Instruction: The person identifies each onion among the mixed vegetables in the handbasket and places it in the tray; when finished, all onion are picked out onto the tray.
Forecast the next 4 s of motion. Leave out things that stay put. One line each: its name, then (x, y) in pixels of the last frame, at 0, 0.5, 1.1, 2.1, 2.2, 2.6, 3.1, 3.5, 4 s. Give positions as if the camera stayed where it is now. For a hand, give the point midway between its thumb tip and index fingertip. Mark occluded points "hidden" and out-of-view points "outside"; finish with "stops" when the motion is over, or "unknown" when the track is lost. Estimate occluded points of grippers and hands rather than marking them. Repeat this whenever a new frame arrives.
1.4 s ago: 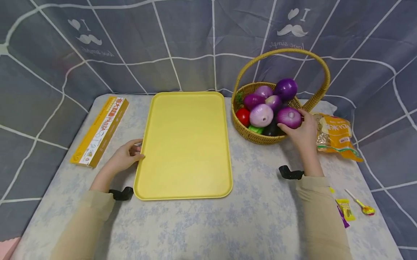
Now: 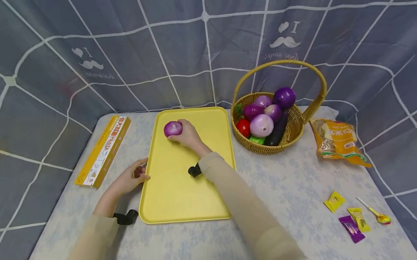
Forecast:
pale lilac onion: (261, 126) (261, 126) (261, 126) (261, 125) (261, 125) (260, 125) (258, 124) (216, 117) (195, 125)
right hand: (170, 128) (177, 126) (254, 120) (263, 122) (263, 122) (261, 122) (258, 123) (217, 115) (195, 122)

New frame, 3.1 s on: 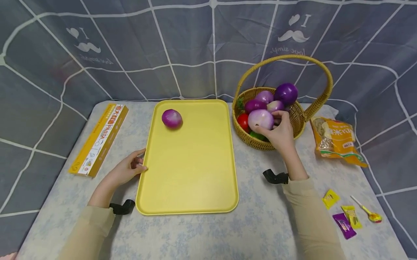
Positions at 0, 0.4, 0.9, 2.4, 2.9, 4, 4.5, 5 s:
pale lilac onion: (261, 121) (219, 111) (196, 118) stops
dark magenta onion: (255, 106) (255, 106) (255, 106) (255, 106) (254, 107) (223, 114) (213, 124) (214, 122)
right hand: (261, 119) (220, 109) (196, 115) (259, 101) (251, 105) (225, 109) (215, 120) (217, 117)

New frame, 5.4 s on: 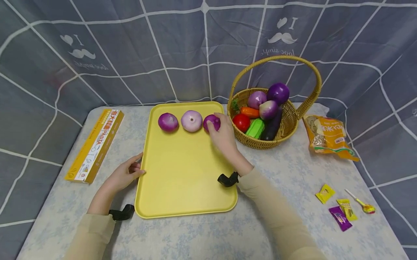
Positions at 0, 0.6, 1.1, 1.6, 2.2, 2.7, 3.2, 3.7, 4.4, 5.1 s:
white and purple onion: (268, 110) (268, 110) (269, 108) (268, 109) (249, 110) (186, 138) (168, 147) stops
right hand: (210, 117) (260, 104) (270, 106) (268, 109) (248, 108) (184, 137) (165, 146) (166, 145) (241, 102) (280, 87)

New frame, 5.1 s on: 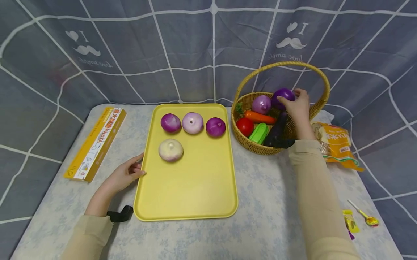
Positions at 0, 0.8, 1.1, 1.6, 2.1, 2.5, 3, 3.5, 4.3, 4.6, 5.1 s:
deep violet onion: (283, 99) (281, 100) (282, 100) (260, 107) (201, 143) (190, 146) (192, 144) stops
right hand: (287, 92) (282, 98) (282, 97) (259, 104) (200, 140) (190, 145) (196, 138) (226, 119) (268, 94) (266, 98) (266, 102)

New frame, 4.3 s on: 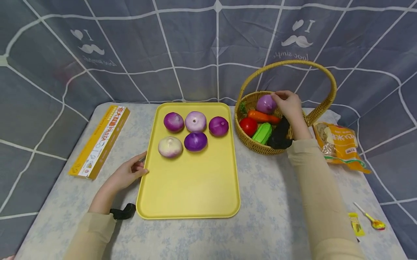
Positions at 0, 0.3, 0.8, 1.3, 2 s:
mauve onion: (266, 105) (267, 104) (266, 105) (266, 106) (218, 149)
right hand: (272, 93) (270, 97) (270, 102) (269, 101) (219, 145)

